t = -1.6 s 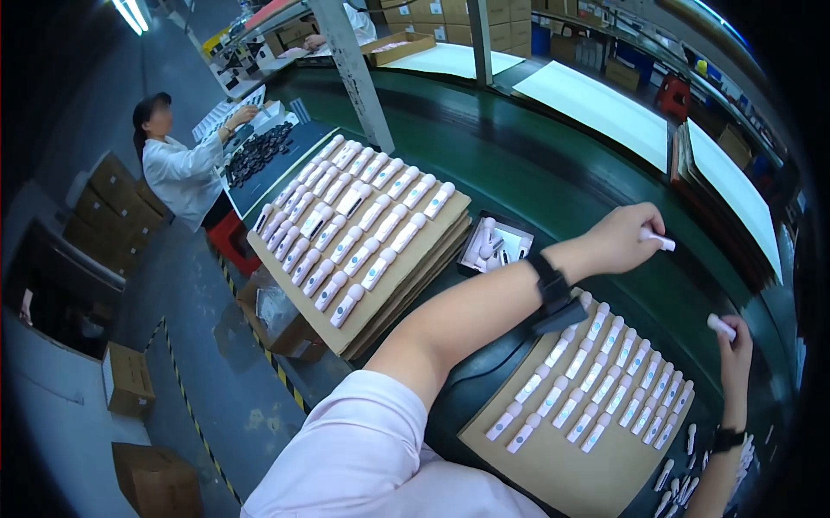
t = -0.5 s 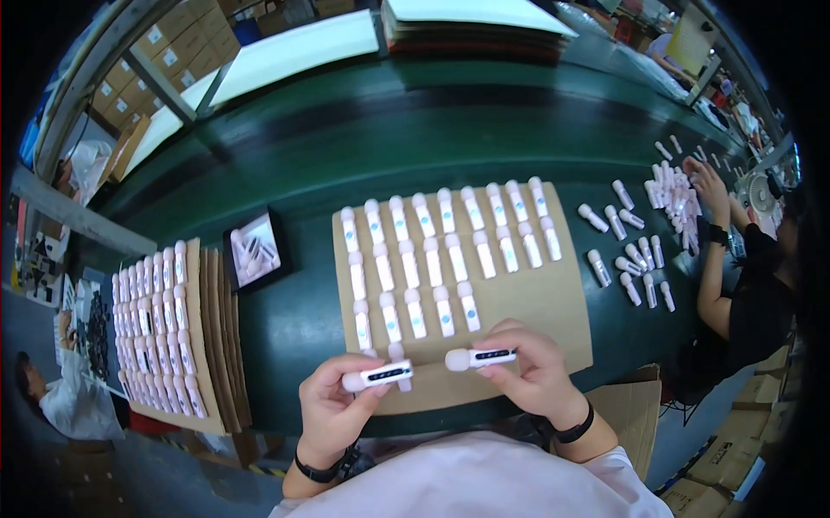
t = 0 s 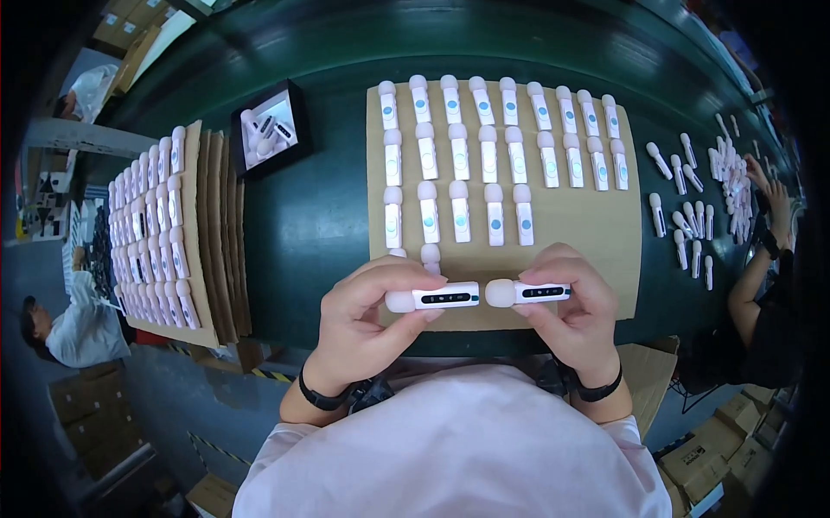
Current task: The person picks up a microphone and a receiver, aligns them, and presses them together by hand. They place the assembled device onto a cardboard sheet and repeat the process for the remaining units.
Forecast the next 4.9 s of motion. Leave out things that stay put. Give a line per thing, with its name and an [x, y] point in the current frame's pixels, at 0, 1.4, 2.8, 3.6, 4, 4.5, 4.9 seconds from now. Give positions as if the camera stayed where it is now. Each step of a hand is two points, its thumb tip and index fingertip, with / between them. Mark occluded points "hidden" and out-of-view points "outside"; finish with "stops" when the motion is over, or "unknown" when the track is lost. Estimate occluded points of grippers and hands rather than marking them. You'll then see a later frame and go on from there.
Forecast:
pale pink microphone-shaped device: [434, 298] [475, 309] [468, 267] [476, 264] stops
pale pink microphone-shaped device: [528, 293] [504, 306] [501, 269] stops
pale pink microphone-shaped device: [658, 215] [658, 215] [658, 215] [659, 221] [529, 307] [493, 312] [493, 304]
left hand: [432, 312]/[434, 287] [462, 315]/[466, 297] [461, 318]/[475, 301] [433, 304]/[448, 289] [498, 325]/[508, 287] [481, 317]/[490, 294] [477, 313]/[485, 290]
right hand: [515, 304]/[524, 279] [503, 307]/[497, 286] [504, 314]/[498, 303] [663, 246]/[670, 235] [561, 317]/[566, 294] [519, 323]/[528, 297] [524, 317]/[530, 301]

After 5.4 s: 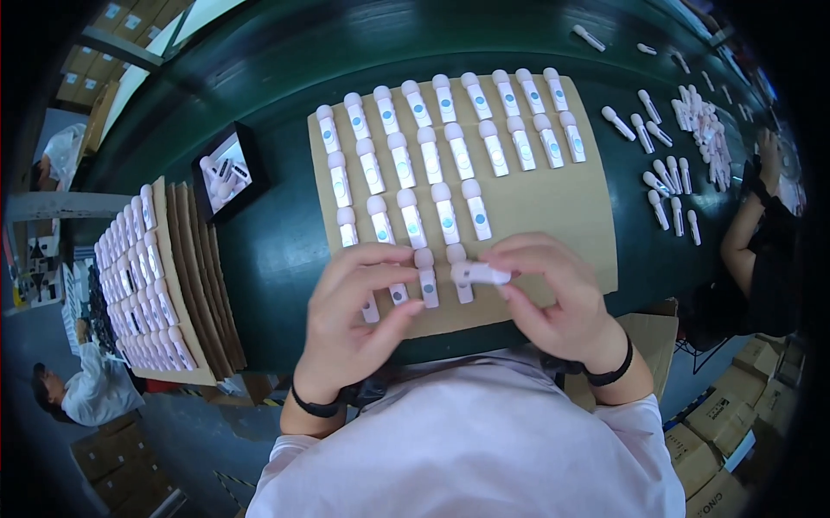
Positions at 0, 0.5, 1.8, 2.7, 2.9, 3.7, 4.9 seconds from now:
pale pink microphone-shaped device: [481, 273] [515, 216] [509, 209] stops
pale pink microphone-shaped device: [589, 38] [589, 38] [563, 32] [483, 309] [475, 314] [467, 313] [546, 213]
left hand: [414, 303]/[412, 281] [302, 249]/[300, 242] [288, 231]/[291, 230] [462, 322]/[452, 290] [472, 321]/[463, 288] [465, 319]/[459, 291] [301, 263]/[295, 251]
right hand: [504, 291]/[495, 270] [534, 257]/[529, 248] [568, 47]/[564, 36] [486, 315]/[482, 287] [484, 319]/[480, 293] [484, 315]/[477, 290] [563, 237]/[563, 224]

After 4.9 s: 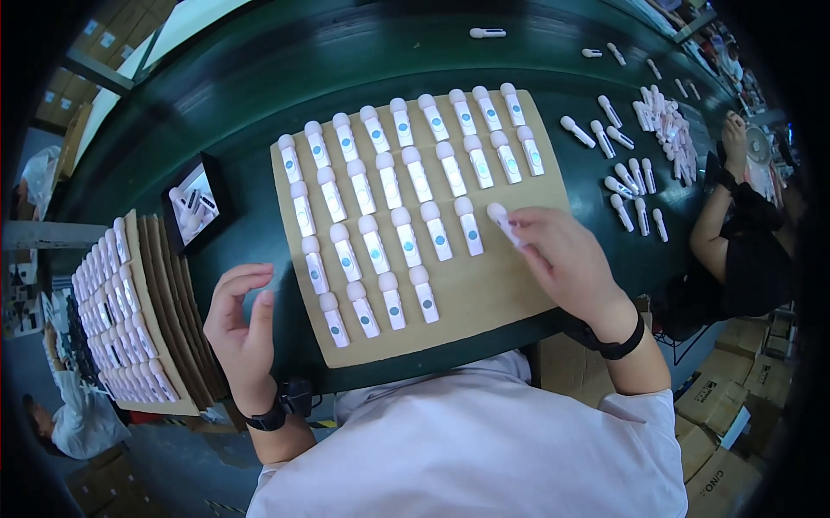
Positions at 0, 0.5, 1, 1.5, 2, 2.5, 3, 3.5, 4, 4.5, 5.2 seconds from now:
pale pink microphone-shaped device: [488, 32] [488, 32] [488, 32] [441, 29] [311, 267] [261, 273] [248, 270] [260, 280] [308, 306] [354, 331] [369, 335]
pale pink microphone-shaped device: [591, 53] [591, 53] [591, 53] [591, 53] [591, 53] [530, 43] [508, 42] [550, 53] [524, 268] [448, 312] [454, 320]
left hand: [271, 291]/[265, 279] [258, 277]/[256, 268] [262, 263]/[263, 258] [259, 266]/[261, 265] [320, 285]/[301, 251] [262, 276]/[251, 264] [244, 273]/[233, 257] [254, 284]/[238, 271] [314, 314]/[299, 298] [363, 335]/[352, 315] [373, 346]/[363, 322]
right hand: [525, 248]/[524, 235] [517, 245]/[514, 232] [539, 78]/[528, 56] [455, 41]/[449, 33] [342, 259]/[337, 248] [495, 53]/[488, 35] [510, 52]/[504, 47] [539, 40]/[517, 38] [497, 286]/[487, 244] [455, 313]/[451, 286] [453, 323]/[450, 299]

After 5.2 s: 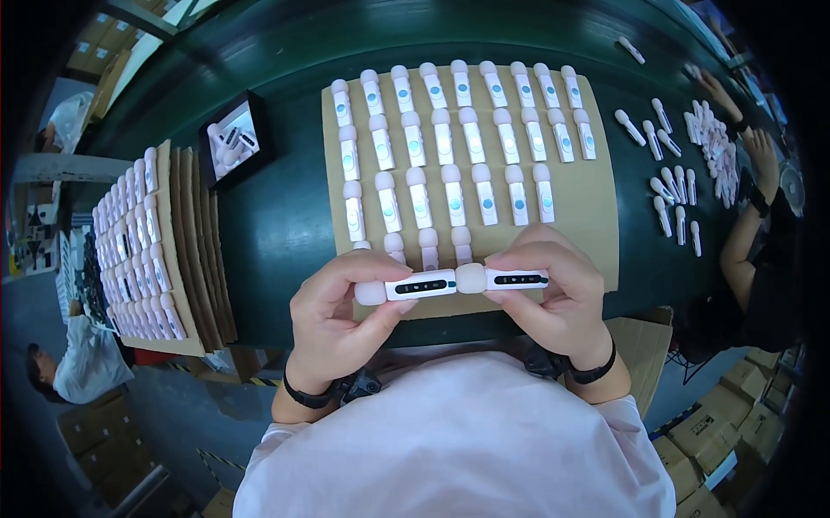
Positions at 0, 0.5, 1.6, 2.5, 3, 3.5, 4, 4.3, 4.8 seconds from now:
pale pink microphone-shaped device: [406, 286] [406, 285] [464, 291] [509, 284] [496, 257] stops
pale pink microphone-shaped device: [502, 278] [492, 279] [507, 291] [575, 280] [539, 261] [531, 243] stops
pale pink microphone-shaped device: [632, 49] [632, 49] [632, 49] [632, 49] [632, 49] [632, 49] [510, 12] [522, 5] [518, 263]
left hand: [405, 302]/[399, 274] [409, 299]/[402, 274] [454, 299]/[459, 272] [496, 306]/[507, 292] [490, 307]/[501, 290] [479, 309]/[492, 294] [380, 283]/[379, 271] [381, 278]/[381, 266] [467, 278]/[472, 240]
right hand: [491, 290]/[493, 263] [491, 293]/[493, 269] [492, 291]/[489, 257] [552, 287]/[558, 269] [532, 304]/[528, 290] [594, 221]/[593, 195] [524, 31]/[530, 24] [531, 26]/[536, 17] [521, 277]/[522, 250]

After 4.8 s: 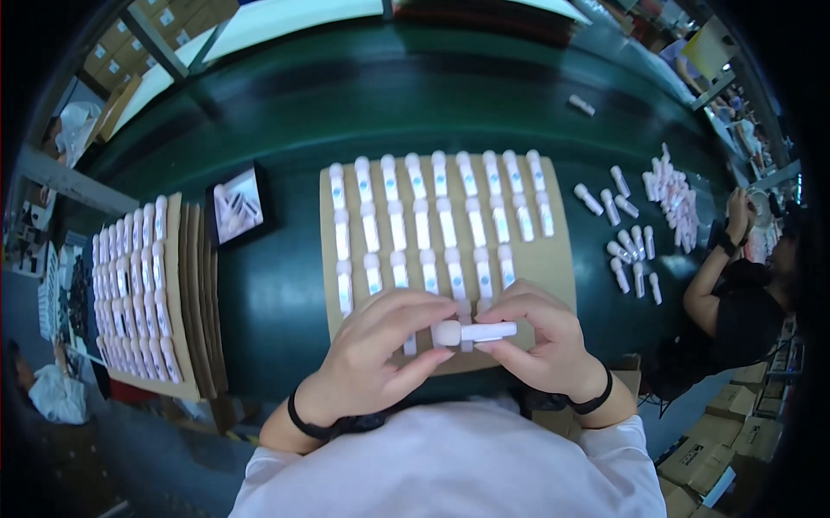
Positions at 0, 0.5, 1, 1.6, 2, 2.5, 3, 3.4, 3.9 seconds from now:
pale pink microphone-shaped device: [475, 333] [450, 346] [454, 342] [459, 345] [493, 335] [537, 282] [532, 265] stops
pale pink microphone-shaped device: [581, 105] [581, 105] [581, 105] [581, 105] [581, 105] [581, 105] [581, 105] [581, 105] [497, 77]
left hand: [441, 345]/[444, 315] [442, 361]/[439, 330] [440, 354]/[442, 331] [449, 355]/[447, 328] [427, 353]/[432, 326] [298, 300]/[297, 285] [287, 279]/[287, 270] [287, 271]/[291, 268] [291, 273]/[294, 271]
right hand: [485, 342]/[485, 321] [458, 348]/[460, 330] [465, 351]/[465, 328] [461, 355]/[461, 335] [489, 343]/[488, 325] [543, 311]/[544, 303] [554, 285]/[551, 272] [552, 125]/[549, 113] [507, 98]/[509, 90]

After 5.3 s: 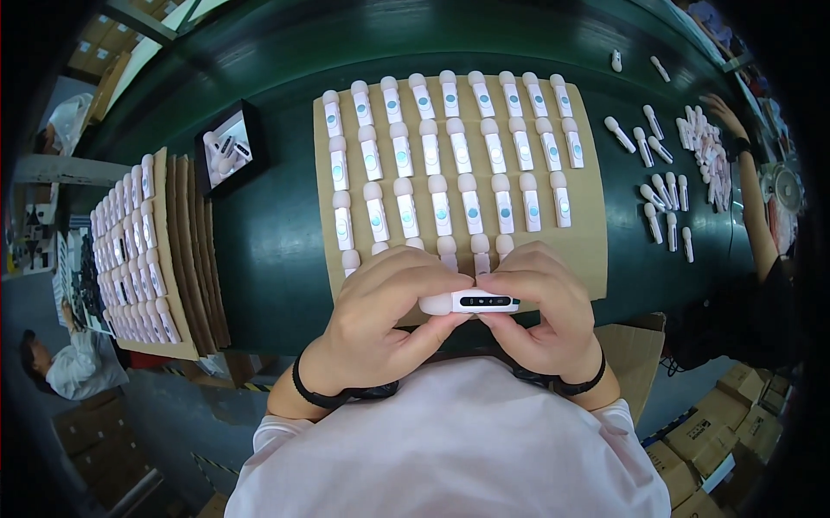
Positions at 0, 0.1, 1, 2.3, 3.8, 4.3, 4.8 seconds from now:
pale pink microphone-shaped device: [469, 302] [472, 301] [483, 297] [585, 197] stops
pale pink microphone-shaped device: [616, 60] [616, 60] [616, 60] [616, 60] [486, 297] [476, 301] [500, 298]
left hand: [467, 317]/[462, 282] [465, 313]/[463, 280] [467, 300]/[475, 272] [285, 238]/[285, 225] [473, 317]/[475, 279] [464, 311]/[470, 284] [466, 303]/[474, 279]
right hand: [481, 307]/[486, 280] [483, 309]/[489, 280] [482, 306]/[486, 279] [598, 225]/[596, 206] [500, 312]/[508, 279] [494, 318]/[501, 278] [503, 307]/[500, 283]

